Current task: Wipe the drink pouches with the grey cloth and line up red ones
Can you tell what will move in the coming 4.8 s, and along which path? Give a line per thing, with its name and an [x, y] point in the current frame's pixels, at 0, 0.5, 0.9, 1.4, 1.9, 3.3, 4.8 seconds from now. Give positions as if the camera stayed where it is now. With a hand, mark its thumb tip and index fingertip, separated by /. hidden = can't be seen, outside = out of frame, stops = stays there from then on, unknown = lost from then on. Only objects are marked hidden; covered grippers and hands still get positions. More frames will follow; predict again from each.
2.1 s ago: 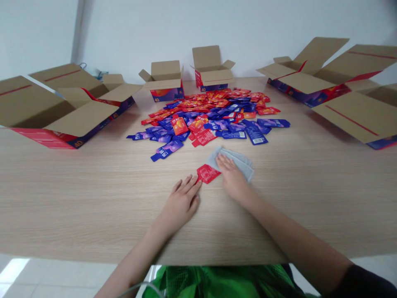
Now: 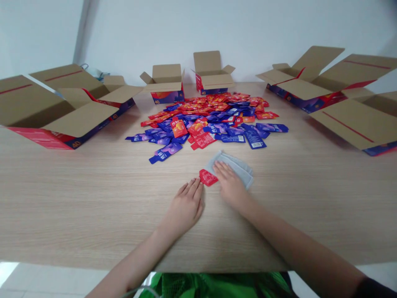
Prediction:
grey cloth: [231, 169] [220, 174] [239, 161] [235, 154] [238, 167] [240, 164] [226, 170]
red drink pouch: [213, 175] [212, 171] [215, 171] [220, 173] [218, 175] [220, 171] [218, 166]
left hand: [200, 200]/[204, 185] [201, 200]/[204, 188] [209, 175]/[201, 171] [213, 176]/[214, 177] [208, 198]/[210, 180] [215, 202]/[210, 179] [215, 201]/[209, 180]
right hand: [224, 182]/[212, 168] [221, 186]/[205, 174] [238, 172]/[226, 156] [241, 166]/[232, 152] [237, 176]/[226, 163] [233, 178]/[223, 163] [225, 184]/[212, 170]

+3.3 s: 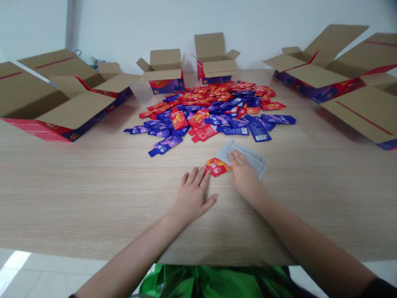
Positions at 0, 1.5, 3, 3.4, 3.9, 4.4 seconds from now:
grey cloth: [243, 158] [227, 164] [243, 142] [248, 141] [250, 139] [238, 139]
red drink pouch: [221, 166] [219, 160] [218, 132] stops
purple drink pouch: [166, 145] [166, 145] [165, 143] [172, 145] [213, 163] [221, 168]
left hand: [215, 197]/[211, 173] [216, 195]/[210, 174] [189, 147]/[188, 135] [181, 161]/[176, 149] [211, 179]/[207, 160] [205, 191]/[206, 172]
right hand: [235, 172]/[224, 156] [226, 179]/[213, 164] [240, 153]/[228, 141] [249, 151]/[241, 136] [253, 148]/[244, 136] [245, 157]/[235, 141]

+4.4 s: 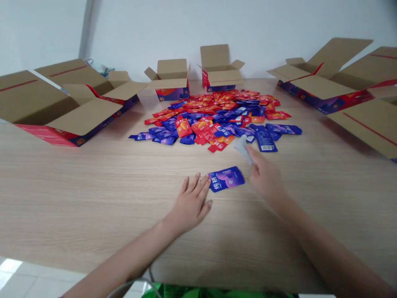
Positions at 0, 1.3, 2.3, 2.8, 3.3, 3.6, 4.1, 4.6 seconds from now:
grey cloth: [244, 149] [231, 176] [226, 177] [239, 168] [251, 166] [253, 160] [249, 158] [234, 174]
purple drink pouch: [226, 179] [226, 179] [224, 173] [227, 176] [224, 171] [229, 169] [232, 182] [229, 184]
left hand: [209, 202]/[211, 182] [215, 202]/[211, 183] [215, 202]/[211, 184] [215, 200]/[213, 182] [217, 195]/[212, 175] [216, 175]/[217, 167] [219, 177]/[215, 176] [215, 205]/[216, 188]
right hand: [251, 168]/[241, 151] [230, 191]/[216, 174] [226, 192]/[211, 177] [238, 184]/[221, 168] [244, 180]/[230, 162] [252, 172]/[241, 160] [260, 168]/[250, 159] [233, 184]/[220, 174]

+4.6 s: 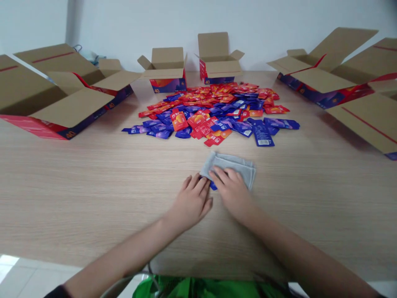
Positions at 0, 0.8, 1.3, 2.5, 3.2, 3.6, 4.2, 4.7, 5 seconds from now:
grey cloth: [230, 170] [232, 172] [228, 175] [261, 158] [298, 184] [307, 182] [301, 181] [244, 166] [228, 170]
purple drink pouch: [224, 180] [220, 182] [218, 180] [221, 122] [231, 138] stops
purple drink pouch: [262, 134] [262, 134] [262, 134] [262, 134] [264, 135] [252, 177] [233, 169] [227, 169] [229, 166]
left hand: [210, 200]/[211, 183] [214, 202]/[217, 189] [214, 202]/[216, 189] [218, 143]/[214, 132] [271, 156]/[275, 148] [278, 214]/[273, 190] [226, 193]/[225, 176] [220, 198]/[219, 178] [221, 195]/[220, 178]
right hand: [228, 179]/[215, 169] [231, 185]/[219, 171] [225, 187]/[215, 172] [263, 173]/[246, 159] [304, 200]/[279, 184] [324, 195]/[305, 181] [302, 178]/[299, 171] [245, 178]/[234, 162] [234, 182]/[223, 167]

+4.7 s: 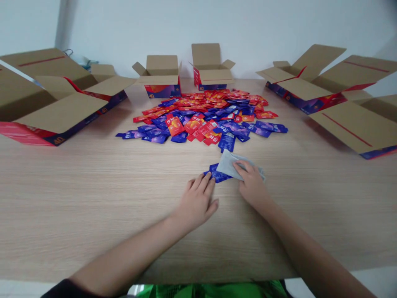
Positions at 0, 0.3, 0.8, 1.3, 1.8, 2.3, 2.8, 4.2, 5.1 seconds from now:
grey cloth: [239, 167] [223, 172] [233, 174] [247, 177] [262, 178] [242, 182] [266, 175] [234, 170] [237, 181]
purple drink pouch: [223, 171] [225, 169] [223, 173] [230, 182] [234, 181] [229, 183] [239, 177] [226, 185] [226, 188]
left hand: [217, 200]/[216, 180] [218, 197]/[217, 181] [216, 200]/[218, 185] [224, 211]/[225, 191] [224, 211]/[226, 190] [223, 209]/[224, 190] [222, 186]/[224, 182] [210, 214]/[214, 193] [214, 213]/[216, 193]
right hand: [241, 179]/[229, 164] [230, 184]/[219, 169] [236, 190]/[217, 174] [245, 193]/[229, 175] [252, 192]/[238, 171] [237, 198]/[222, 179] [262, 181]/[253, 165] [239, 193]/[227, 172] [235, 197]/[220, 179]

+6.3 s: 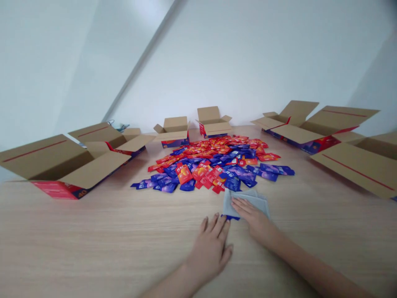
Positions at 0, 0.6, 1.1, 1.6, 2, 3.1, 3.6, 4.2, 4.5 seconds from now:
grey cloth: [246, 204] [244, 191] [259, 198] [266, 215] [267, 215] [235, 224] [247, 218] [241, 211] [252, 226]
purple drink pouch: [237, 209] [231, 184] [234, 187] stops
red drink pouch: [184, 174] [184, 174] [182, 170] [205, 220] [233, 246] [225, 236] [228, 230] [227, 226] [229, 234]
left hand: [230, 248]/[231, 221] [208, 180]/[205, 172] [190, 176]/[188, 170] [212, 229]/[207, 216] [216, 245]/[227, 236] [223, 283]/[219, 251] [226, 277]/[221, 244] [226, 277]/[222, 241] [226, 277]/[219, 238]
right hand: [249, 221]/[229, 205] [251, 202]/[232, 191] [266, 212]/[245, 200] [280, 235]/[252, 221] [281, 234]/[254, 220] [242, 249]/[220, 227] [245, 243]/[227, 219] [245, 231]/[227, 213] [260, 249]/[238, 227]

